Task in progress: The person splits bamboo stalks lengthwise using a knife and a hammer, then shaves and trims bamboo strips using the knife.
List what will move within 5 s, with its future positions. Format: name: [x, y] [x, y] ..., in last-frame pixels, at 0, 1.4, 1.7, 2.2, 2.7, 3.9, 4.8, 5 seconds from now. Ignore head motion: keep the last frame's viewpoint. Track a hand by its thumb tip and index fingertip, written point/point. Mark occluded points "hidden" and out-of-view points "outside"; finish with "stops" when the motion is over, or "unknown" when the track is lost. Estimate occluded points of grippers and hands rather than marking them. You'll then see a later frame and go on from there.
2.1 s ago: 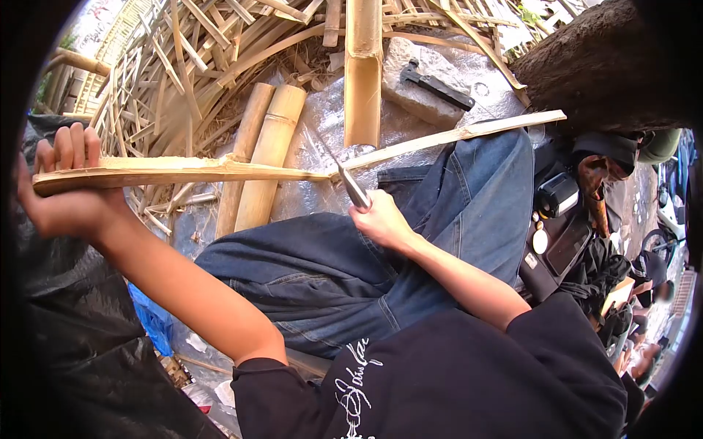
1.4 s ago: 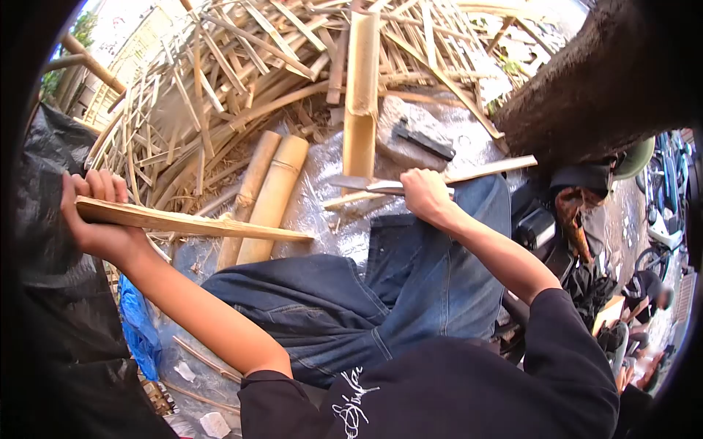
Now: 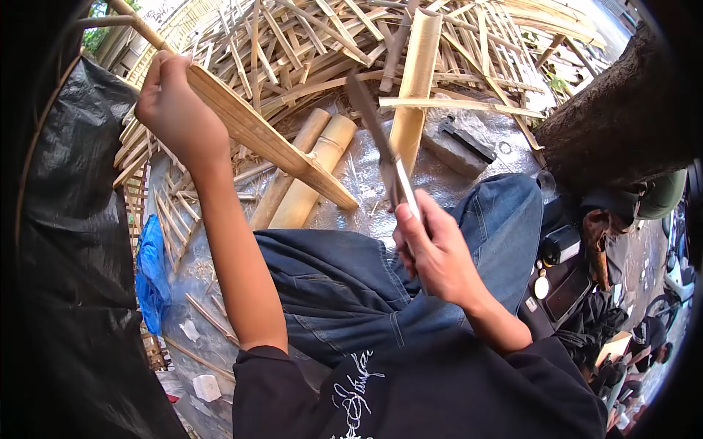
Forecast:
steel-handled knife: [391, 167] [352, 185] [352, 194] [344, 176] [365, 164] [340, 194] [400, 173] [395, 156]
wide split bamboo piece: [264, 140] [286, 138] [287, 146] [282, 143] [261, 153] [248, 162] [281, 116] [288, 110]
left hand: [177, 56]/[189, 73] [193, 50]/[218, 83] [184, 58]/[211, 80] [184, 58]/[210, 66] [160, 73]/[176, 81] [137, 84]/[157, 86] [176, 44]/[176, 60] [196, 44]/[194, 54]
right hand: [398, 209]/[399, 230] [367, 205]/[379, 221] [363, 211]/[372, 220] [357, 204]/[369, 215] [366, 201]/[369, 217] [353, 219]/[364, 230] [401, 190]/[402, 209] [398, 184]/[396, 197]

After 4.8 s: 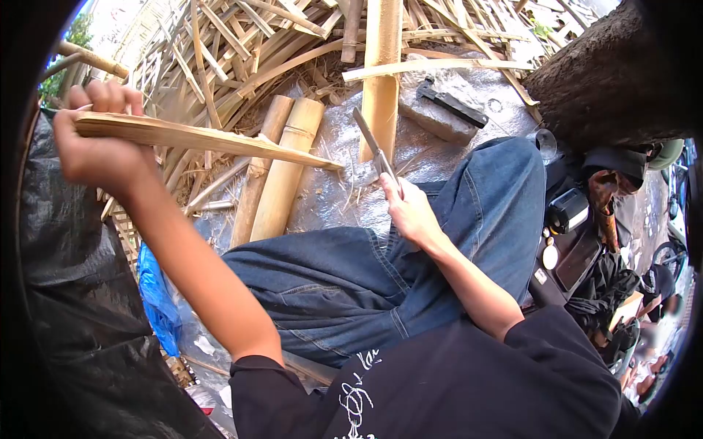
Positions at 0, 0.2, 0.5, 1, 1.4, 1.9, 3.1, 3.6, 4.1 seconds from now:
steel-handled knife: [378, 157] [365, 146] [355, 178] [345, 182] [353, 182] [352, 186] [343, 194] [357, 186] [395, 199]
wide split bamboo piece: [209, 139] [213, 131] [207, 136] [218, 138] [215, 140] [132, 212] [164, 185] [189, 142] [75, 113]
left hand: [66, 115]/[74, 129] [81, 107]/[86, 116] [78, 130]/[84, 127] [61, 121]/[83, 118] [73, 130]/[80, 127] unknown
right hand: [381, 178]/[387, 197] [373, 182]/[374, 195] [360, 198]/[368, 207] [354, 200]/[364, 206] [362, 204]/[368, 209] [364, 203]/[374, 194] [330, 222]/[346, 181] [377, 222]/[392, 207] [408, 220]/[405, 237]

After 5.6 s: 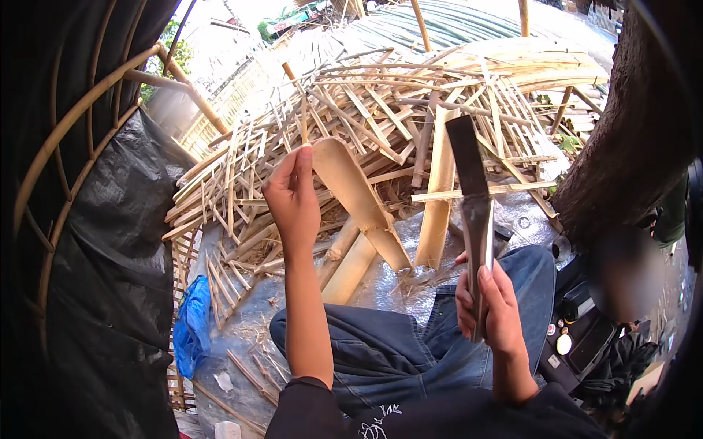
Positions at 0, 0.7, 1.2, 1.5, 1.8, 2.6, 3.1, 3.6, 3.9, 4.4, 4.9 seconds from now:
steel-handled knife: [477, 214] [418, 199] [368, 199] [377, 191] [362, 197] [353, 185] [346, 187] [382, 172] [372, 180] [324, 214] [283, 227]
wide split bamboo piece: [360, 203] [378, 209] [378, 190] [376, 175] [380, 190] [378, 193] [383, 205] [362, 178] [358, 162] [362, 203] [334, 221]
left hand: [307, 150]/[314, 147] [351, 180]/[337, 168] [338, 171]/[326, 160] [344, 170]/[334, 151] [336, 176]/[334, 145] [338, 171]/[333, 137] [339, 181]/[336, 142] [348, 182]/[337, 165] [356, 281]/[363, 247] [337, 302]/[323, 299] [289, 300]/[267, 304]
right hand: [484, 265]/[458, 258] [427, 270]/[426, 278] [385, 266]/[397, 249] [388, 257]/[399, 242] [378, 266]/[394, 246] [365, 260]/[385, 229] [353, 268]/[379, 219] [375, 239]/[382, 221] [356, 235]/[387, 238] [358, 228]/[391, 218] [316, 232]/[317, 240]

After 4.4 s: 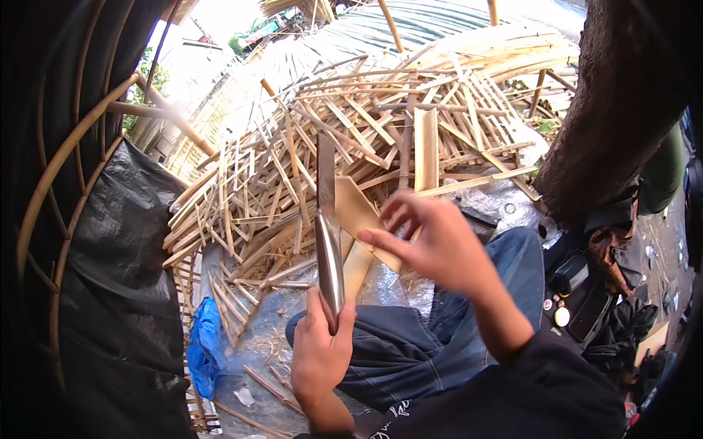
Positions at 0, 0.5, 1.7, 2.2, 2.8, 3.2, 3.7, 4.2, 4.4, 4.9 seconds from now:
steel-handled knife: [327, 228] [294, 244] [342, 160] [342, 164] [333, 173] [327, 181] [337, 183] [331, 183] [326, 187] [331, 207]
black claw hammer: [479, 215] [479, 215] [479, 215] [472, 211] [465, 208] [471, 177] [430, 70] [407, 120] [413, 17] [395, 103]
wide split bamboo piece: [360, 217] [336, 232] [378, 200] [382, 198] [364, 195] [344, 198] [344, 211] [338, 220] stops
left hand: [349, 302]/[336, 301] [309, 306]/[289, 312] [339, 202]/[310, 198] [344, 218]/[321, 193] [302, 221]/[290, 222] [304, 237]/[282, 232] [298, 246]/[285, 230] [296, 245]/[286, 231] [294, 249]/[284, 232] [297, 258]/[289, 239]
right hand: [361, 239]/[386, 226] [322, 244]/[323, 250] [356, 174]/[362, 187] [378, 183]/[376, 183] [472, 217]/[478, 208] [481, 182]/[476, 194] [447, 117]/[451, 106] [433, 131]/[448, 124] [430, 93]/[428, 93] [432, 106]/[442, 117]

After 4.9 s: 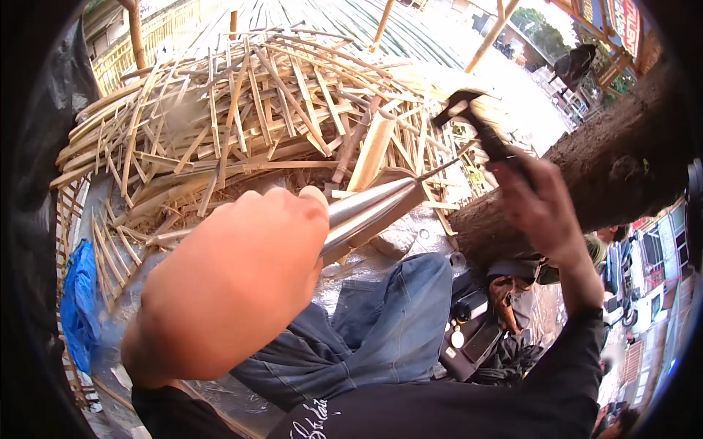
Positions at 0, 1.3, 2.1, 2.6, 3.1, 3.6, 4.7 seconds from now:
steel-handled knife: [379, 201] [334, 186] [314, 196] [315, 208] [301, 208] [301, 214] [299, 224]
black claw hammer: [487, 134] [445, 166] [472, 133] [441, 170] [447, 156] [443, 169] [391, 196]
wide split bamboo piece: [379, 219] [337, 203] [327, 177] [330, 179] [313, 173] [318, 175] [322, 176]
left hand: [303, 252]/[292, 221] [277, 244]/[267, 216] [266, 247]/[257, 226] [266, 262]/[259, 230] [262, 257]/[255, 232] [263, 263]/[256, 240] [264, 259]/[261, 237]
right hand: [515, 159]/[501, 164] [466, 185]/[463, 183] [478, 157]/[464, 172] [448, 183]/[441, 181] [446, 183]/[433, 194] [427, 198]/[426, 193] [403, 196]/[409, 210]

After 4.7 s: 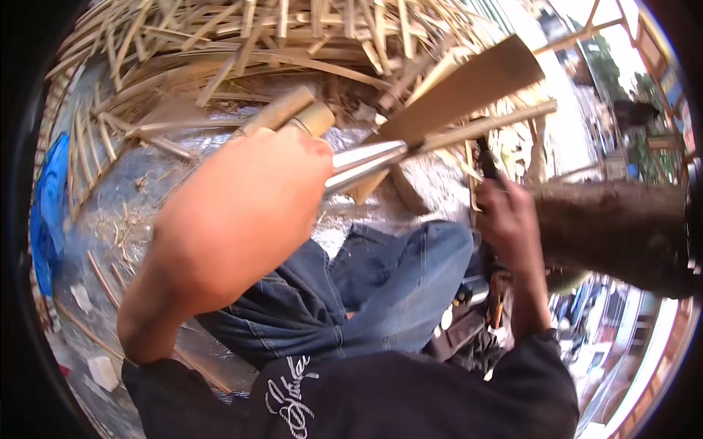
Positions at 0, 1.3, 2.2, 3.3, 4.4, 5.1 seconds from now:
steel-handled knife: [379, 156] [360, 128] [346, 130] [332, 144] [443, 175] [438, 184]
black claw hammer: [487, 159] [510, 152] [539, 154] [451, 172] hidden [471, 206]
wide split bamboo piece: [450, 99] [421, 76] [396, 73] [366, 71] [431, 115] [444, 149]
left hand: [298, 199]/[302, 159] [297, 163]/[297, 140] [281, 165]/[289, 142] [305, 189]/[284, 195] [521, 162]/[479, 103] [547, 48]/[512, 46]
right hand: [520, 174]/[506, 188] [478, 167]/[469, 178] [522, 168]/[494, 179] [447, 176]/[441, 189] [437, 181]/[430, 189] [432, 188]/[428, 218]

